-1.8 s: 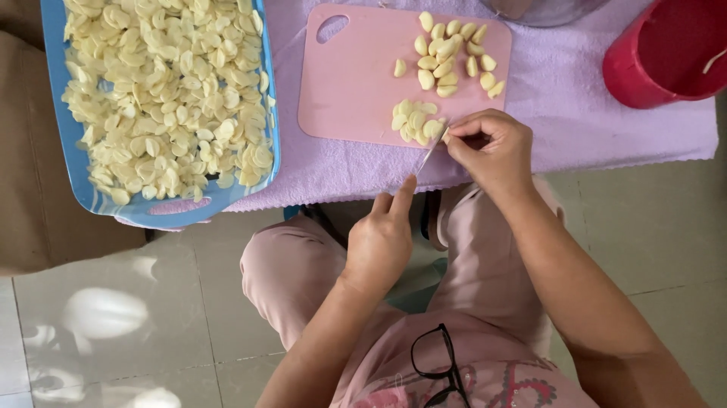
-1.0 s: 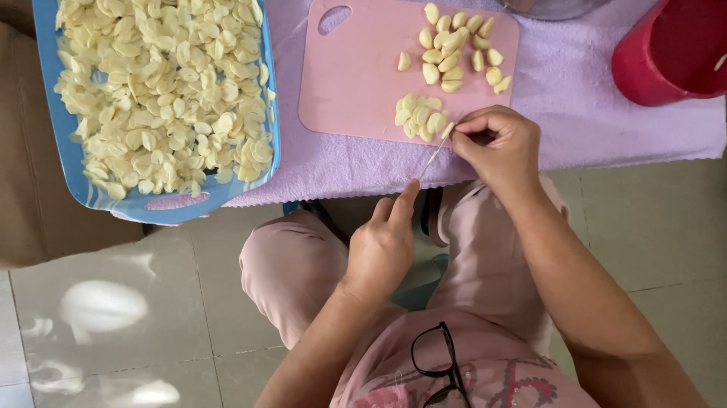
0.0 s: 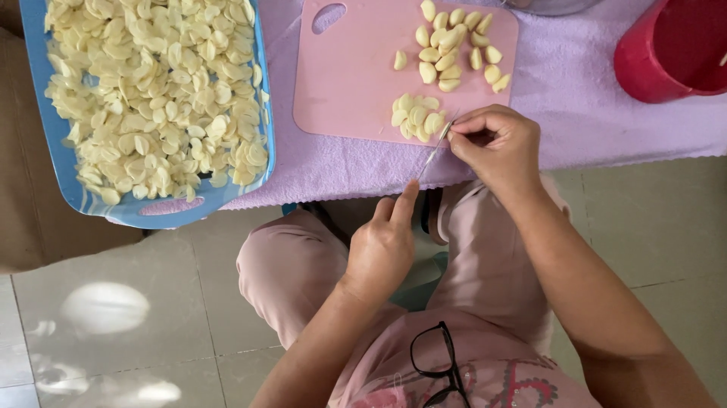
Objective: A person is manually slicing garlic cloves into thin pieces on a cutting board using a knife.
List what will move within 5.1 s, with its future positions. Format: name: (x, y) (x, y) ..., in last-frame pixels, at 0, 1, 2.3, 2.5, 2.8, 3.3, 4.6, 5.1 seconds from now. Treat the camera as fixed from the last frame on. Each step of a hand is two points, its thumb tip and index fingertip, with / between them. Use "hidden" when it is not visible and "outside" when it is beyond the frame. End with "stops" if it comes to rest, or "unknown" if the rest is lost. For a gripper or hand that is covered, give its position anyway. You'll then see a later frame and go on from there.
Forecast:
small paring knife: (428, 161) (427, 158) (426, 151) (429, 152) (428, 156) (427, 158) (424, 153) (417, 150)
peeled garlic clove: (450, 135) (448, 133) (448, 132) (448, 131) (446, 132) (446, 133) (523, 42) hidden
left hand: (395, 219)/(412, 185) (401, 206)/(411, 180) (406, 190)/(415, 163) (407, 196)/(416, 169) (404, 204)/(413, 179) (404, 202)/(412, 177) (408, 188)/(414, 162) (401, 189)/(408, 162)
right hand: (447, 134)/(454, 126) (442, 135)/(453, 128) (446, 137)/(453, 129) (443, 137)/(454, 128) (444, 137)/(454, 128) (442, 135)/(454, 128) (514, 57)/(542, 43) (498, 98)/(504, 74)

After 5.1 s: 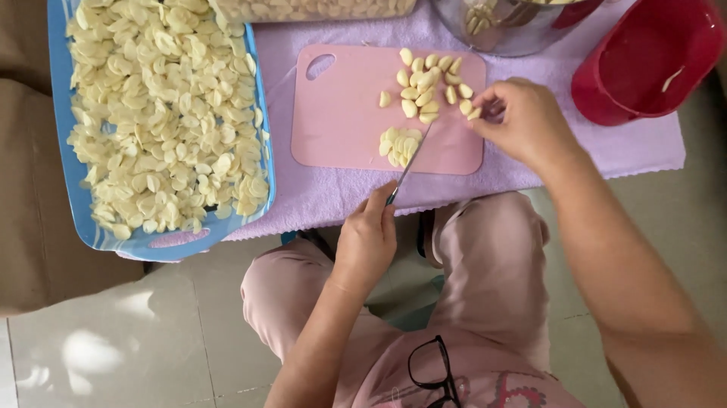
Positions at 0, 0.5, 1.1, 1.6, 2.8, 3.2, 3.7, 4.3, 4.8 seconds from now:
small paring knife: (403, 175) (407, 181) (414, 181) (416, 181) (421, 174) (420, 178) (417, 184) (418, 171) (416, 185)
peeled garlic clove: (475, 113) (436, 158) stops
left hand: (391, 210)/(397, 186) (399, 216)/(403, 190) (403, 217)/(407, 192) (400, 225)/(406, 199) (407, 211)/(412, 188) (401, 222)/(407, 197) (399, 227)/(406, 201) (404, 207)/(410, 183) (396, 230)/(403, 204)
right hand: (472, 126)/(476, 105) (441, 169)/(434, 148) (434, 158)/(440, 143) (435, 158)/(444, 148) stops

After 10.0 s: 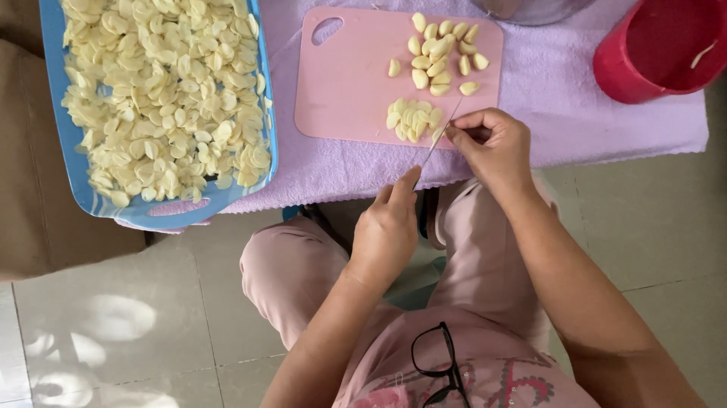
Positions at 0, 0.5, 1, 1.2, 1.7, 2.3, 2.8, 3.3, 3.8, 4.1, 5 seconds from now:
peeled garlic clove: (468, 88) (468, 88) (468, 88) (468, 88) (468, 88) (468, 88) (455, 119) (449, 128) stops
right hand: (450, 130)/(456, 120) (452, 132)/(455, 124) (448, 133)/(450, 124) (445, 132)/(450, 124) (447, 133)/(453, 122) (486, 62)/(482, 53) (454, 124)/(455, 105) (456, 133)/(458, 121) stops

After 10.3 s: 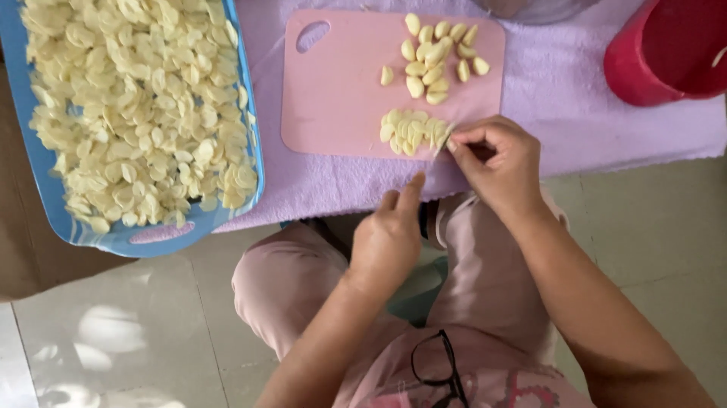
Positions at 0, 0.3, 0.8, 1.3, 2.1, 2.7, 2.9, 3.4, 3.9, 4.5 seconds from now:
small paring knife: (433, 158) (426, 158) (424, 168) (430, 160) (425, 165) (427, 166) (425, 172) (431, 160) (435, 151) (425, 168)
left hand: (407, 206)/(419, 175) (405, 207)/(413, 181) (399, 217)/(408, 191) (408, 209)/(414, 183) (404, 211)/(413, 183) (402, 216)/(412, 188) (402, 222)/(409, 193) (409, 209)/(417, 183) (417, 193)/(425, 166) (408, 210)/(414, 185)

